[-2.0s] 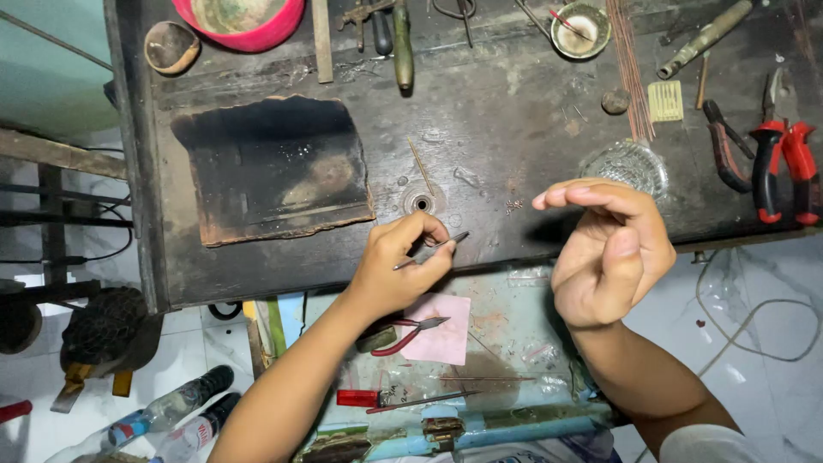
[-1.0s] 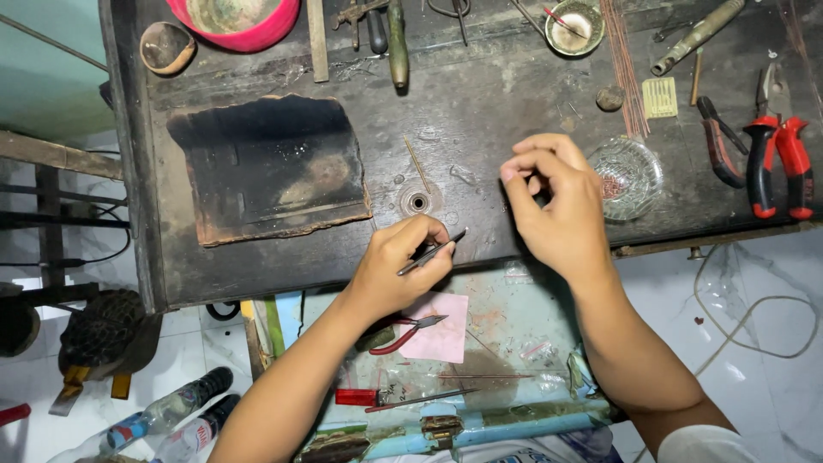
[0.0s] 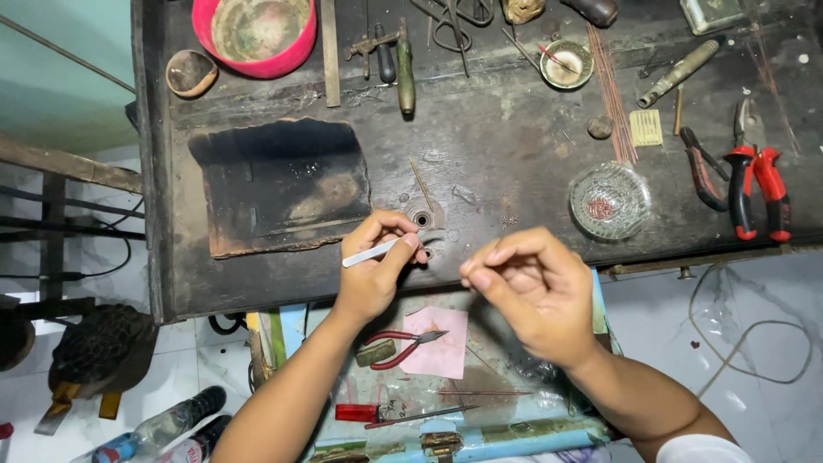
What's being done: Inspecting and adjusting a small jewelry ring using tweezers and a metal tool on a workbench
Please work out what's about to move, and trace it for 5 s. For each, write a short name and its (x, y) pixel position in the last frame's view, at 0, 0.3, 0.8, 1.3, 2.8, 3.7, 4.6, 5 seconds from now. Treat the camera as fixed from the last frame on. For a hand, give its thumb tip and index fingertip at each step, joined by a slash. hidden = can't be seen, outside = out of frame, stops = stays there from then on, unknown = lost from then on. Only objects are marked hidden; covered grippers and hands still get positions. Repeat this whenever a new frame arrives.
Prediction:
metal tweezers: (390, 246) (389, 249) (391, 247) (391, 248) (388, 246) (388, 247) (388, 247) (370, 269)
left hand: (413, 238)/(416, 232) (414, 238)/(416, 232) (417, 237)/(416, 236) (417, 238)/(416, 237) (415, 238)/(404, 238) (414, 239)/(404, 239) (415, 238)/(404, 238) (400, 262)/(384, 257)
right hand: (474, 277)/(489, 265) (473, 297)/(476, 288) (483, 300)/(490, 276) (487, 295)/(483, 285) (483, 301)/(482, 295) (483, 304)/(490, 280) (488, 302)/(488, 281) (484, 301)/(481, 280)

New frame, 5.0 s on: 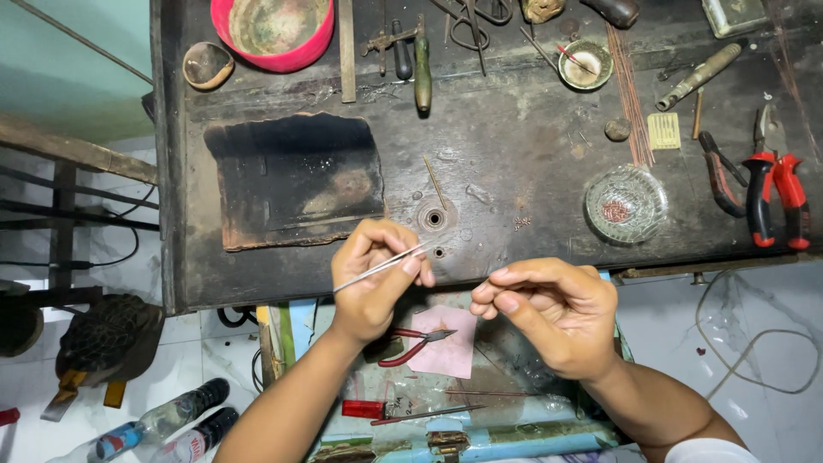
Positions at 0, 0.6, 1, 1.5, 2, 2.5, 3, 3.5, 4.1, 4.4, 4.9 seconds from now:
metal tweezers: (386, 265) (395, 320) (397, 316) (396, 308) (442, 272) (449, 269) (446, 271) (448, 272) (431, 259) stops
tiny copper ring: (492, 296) (473, 304) (469, 303) (465, 301) (480, 247) (482, 244) (480, 245) (480, 245) hidden hidden hidden
left hand: (416, 259)/(400, 254) (416, 317)/(402, 312) (418, 312)/(405, 308) (420, 303)/(405, 300) (461, 266)/(455, 263) (468, 263)/(462, 260) (463, 265)/(458, 263) (463, 263)/(460, 264) (450, 256)/(446, 252) stops
right hand: (500, 301)/(498, 279) (486, 308)/(494, 277) (477, 312)/(491, 273) (472, 304)/(485, 264) (546, 185)/(553, 172) (515, 223)/(512, 215) (510, 228)/(508, 223) (522, 189)/(523, 186) (487, 287)/(487, 284) (504, 303)/(502, 288) (510, 308)/(505, 289)

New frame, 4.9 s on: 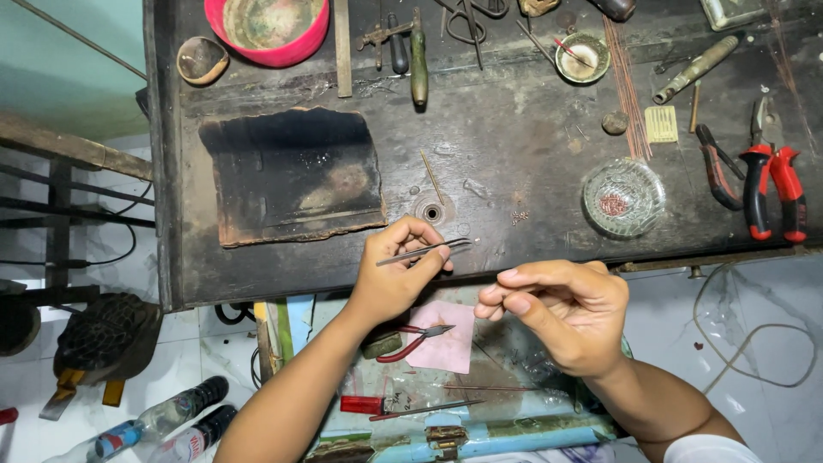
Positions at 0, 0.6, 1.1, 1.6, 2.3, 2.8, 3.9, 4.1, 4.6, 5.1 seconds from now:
metal tweezers: (423, 251) (423, 251) (422, 251) (422, 252) (422, 251) (423, 251) (422, 251) (423, 251) (389, 322) (419, 356)
tiny copper ring: (502, 300) hidden hidden (495, 305) (496, 308) (496, 310) (500, 306) (501, 305) (497, 300) (484, 305)
left hand: (444, 252)/(442, 245) (445, 251)/(442, 245) (444, 251)/(440, 245) (446, 252)/(441, 244) (445, 251)/(441, 244) (446, 252)/(441, 244) (445, 251)/(441, 244) (445, 251)/(440, 244) (412, 304)/(407, 301) (441, 351)/(429, 342)
right hand: (507, 300)/(503, 282) (509, 298)/(501, 298) (504, 307)/(511, 301) (503, 304)/(512, 290) (495, 302)/(496, 300) (506, 310)/(509, 287) (507, 306)/(506, 282) (508, 305)/(505, 283) (506, 302)/(505, 276) (489, 305)/(488, 283)

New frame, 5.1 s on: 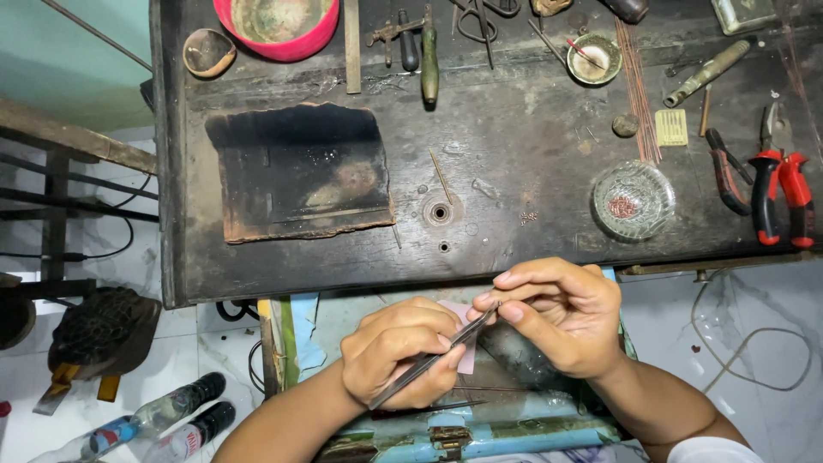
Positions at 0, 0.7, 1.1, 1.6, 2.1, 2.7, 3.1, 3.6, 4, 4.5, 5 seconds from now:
metal tweezers: (433, 356) (400, 294) (453, 267) (458, 267) (458, 272) (420, 250) (410, 245) stops
tiny copper ring: (498, 305) (490, 259) (487, 240) (487, 239) (488, 240) hidden hidden hidden hidden hidden hidden
left hand: (455, 351)/(443, 342) (441, 278)/(430, 282) (470, 254)/(465, 255) (471, 255)/(467, 258) (471, 261)/(467, 263) (441, 239)/(443, 236) (431, 235)/(437, 231) stops
right hand: (502, 306)/(501, 283) (544, 233)/(539, 219) (532, 213)/(532, 202) (530, 222)/(525, 211) (532, 225)/(526, 214) (525, 228)/(522, 220) (523, 226)/(520, 220) (522, 228)/(520, 221) (525, 210)/(522, 210) (505, 239)/(501, 241) (512, 298)/(509, 293)

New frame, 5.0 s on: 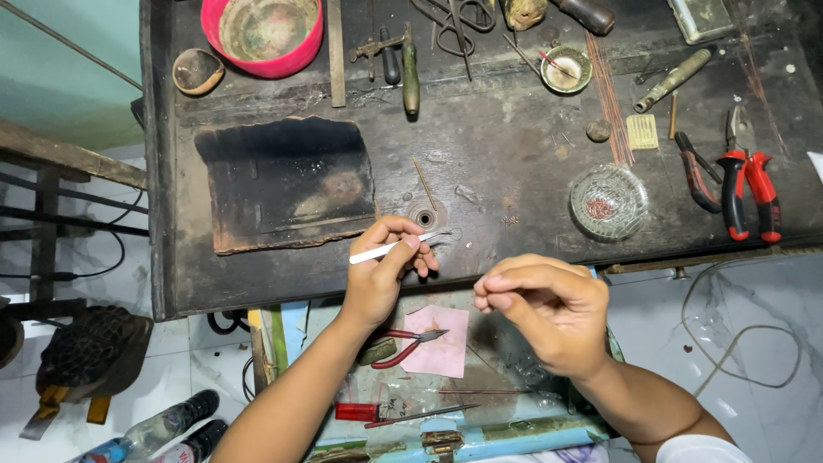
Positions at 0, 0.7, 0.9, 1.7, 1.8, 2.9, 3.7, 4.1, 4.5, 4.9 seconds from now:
metal tweezers: (397, 244) (398, 246) (397, 247) (397, 247) (397, 247) (417, 345) (429, 359) (406, 327) (445, 277) (447, 275)
tiny copper ring: hidden hidden hidden (497, 312) (498, 311) (496, 302) (484, 306) (476, 271) (470, 244) (472, 242)
left hand: (414, 238)/(421, 234) (419, 240)/(423, 238) (418, 241)/(424, 237) (417, 241)/(423, 238) (418, 240)/(423, 238) (436, 340)/(423, 331) (453, 353)/(440, 347) (428, 307)/(423, 309) (458, 268)/(453, 264) (459, 266)/(454, 265)
right hand: (490, 294)/(486, 290) (505, 309)/(505, 295) (507, 311)/(502, 304) (506, 312)/(504, 275) (507, 311)/(505, 275) (505, 299)/(497, 291) (490, 305)/(490, 291) (524, 239)/(519, 223) (571, 182)/(575, 172) (558, 188)/(567, 175)

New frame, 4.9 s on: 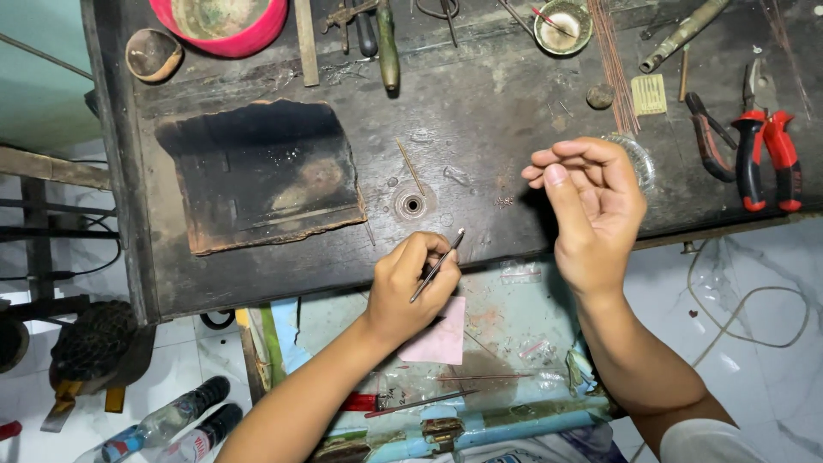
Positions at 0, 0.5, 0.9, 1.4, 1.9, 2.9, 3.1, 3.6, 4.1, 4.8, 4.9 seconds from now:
metal tweezers: (437, 266) (433, 269) (436, 268) (412, 260) (395, 250) (394, 247) (394, 248) (393, 248) (386, 367) (401, 372) (400, 369)
left hand: (449, 257)/(444, 256) (447, 257)/(443, 260) (450, 254)/(447, 256) (431, 250)/(423, 253) (417, 239)/(411, 239) (418, 240)/(408, 243) (419, 240)/(407, 243) (417, 239)/(407, 242) (415, 357)/(398, 351) (426, 365)/(418, 358) (426, 359)/(415, 356)
right hand: (553, 168)/(563, 153) (540, 171)/(546, 153) (512, 183)/(505, 177) (500, 207)/(499, 199) (512, 180)/(511, 176) (479, 321)/(488, 282) (485, 317)/(489, 280) (488, 316)/(488, 278) (482, 315)/(476, 307) (472, 304)/(472, 300) (471, 302)/(470, 298)

